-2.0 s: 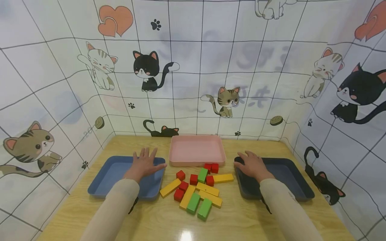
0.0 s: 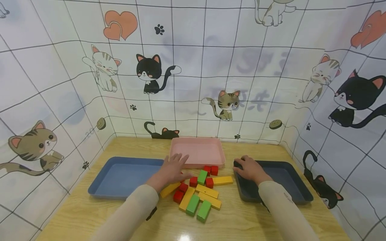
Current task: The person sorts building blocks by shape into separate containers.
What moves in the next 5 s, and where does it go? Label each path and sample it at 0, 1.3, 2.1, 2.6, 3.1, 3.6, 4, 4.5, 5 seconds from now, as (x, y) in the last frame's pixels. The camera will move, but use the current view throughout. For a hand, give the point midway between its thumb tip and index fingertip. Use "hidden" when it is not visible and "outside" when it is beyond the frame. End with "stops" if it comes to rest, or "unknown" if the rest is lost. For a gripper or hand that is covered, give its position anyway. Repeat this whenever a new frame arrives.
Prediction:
green rectangular block: (203, 177) (203, 177) (203, 176) (203, 176) (202, 173) (197, 164) (190, 154) (183, 146) (185, 148)
left hand: (193, 165) (205, 174) (205, 180) (204, 181) (204, 175) (198, 168) (190, 158) (185, 148) (186, 151)

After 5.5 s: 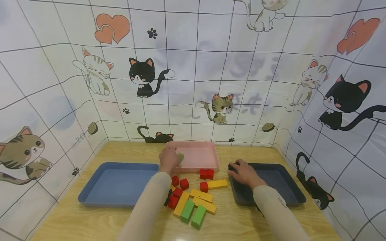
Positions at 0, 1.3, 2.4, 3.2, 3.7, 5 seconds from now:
green rectangular block: (187, 211) (187, 211) (187, 211) (187, 211) (189, 209) (188, 189)
left hand: (181, 151) (184, 154) (195, 181) (192, 207) (192, 210) (189, 191)

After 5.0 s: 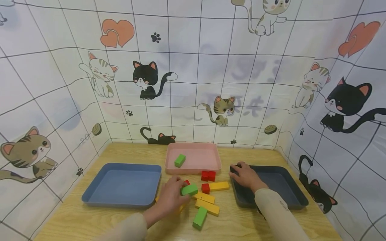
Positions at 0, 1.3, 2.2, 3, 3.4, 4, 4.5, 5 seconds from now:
green rectangular block: (189, 190) (187, 158) (187, 153) (190, 163) stops
left hand: (190, 192) (189, 161) (191, 156) (189, 155) (191, 155) (192, 159) (196, 167) (202, 187)

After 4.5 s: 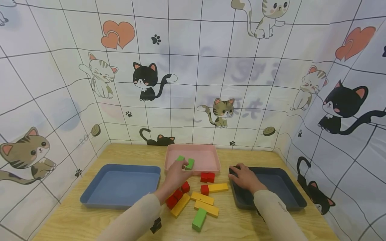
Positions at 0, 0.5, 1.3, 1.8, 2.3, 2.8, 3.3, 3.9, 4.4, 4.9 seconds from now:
green rectangular block: (199, 220) (199, 220) (200, 218) (202, 216) (200, 216) (199, 213) (200, 203) (198, 183) (198, 173) (198, 164)
left hand: (196, 168) (201, 188) (204, 217) (205, 220) (201, 221) (202, 215) (201, 204) (200, 186) (201, 174) (201, 165)

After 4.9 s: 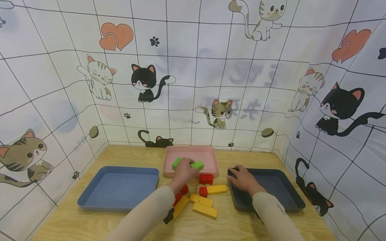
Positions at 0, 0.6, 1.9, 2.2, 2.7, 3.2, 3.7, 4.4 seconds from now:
left hand: (200, 167) (201, 159) (196, 155) (196, 157) (198, 163) (200, 169) (205, 177) (206, 186)

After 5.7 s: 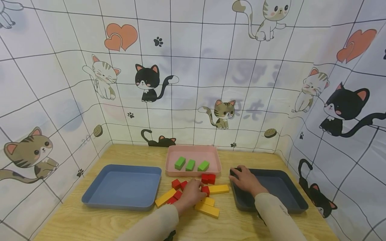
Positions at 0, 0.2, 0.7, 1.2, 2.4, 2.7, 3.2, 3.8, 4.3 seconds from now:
red cube: (206, 191) (206, 191) (203, 182) (183, 172) (118, 170) (116, 172) (115, 174) stops
left hand: (208, 192) (208, 192) (206, 183) (185, 173) (118, 172) (115, 172) (122, 168) (145, 162) (166, 162)

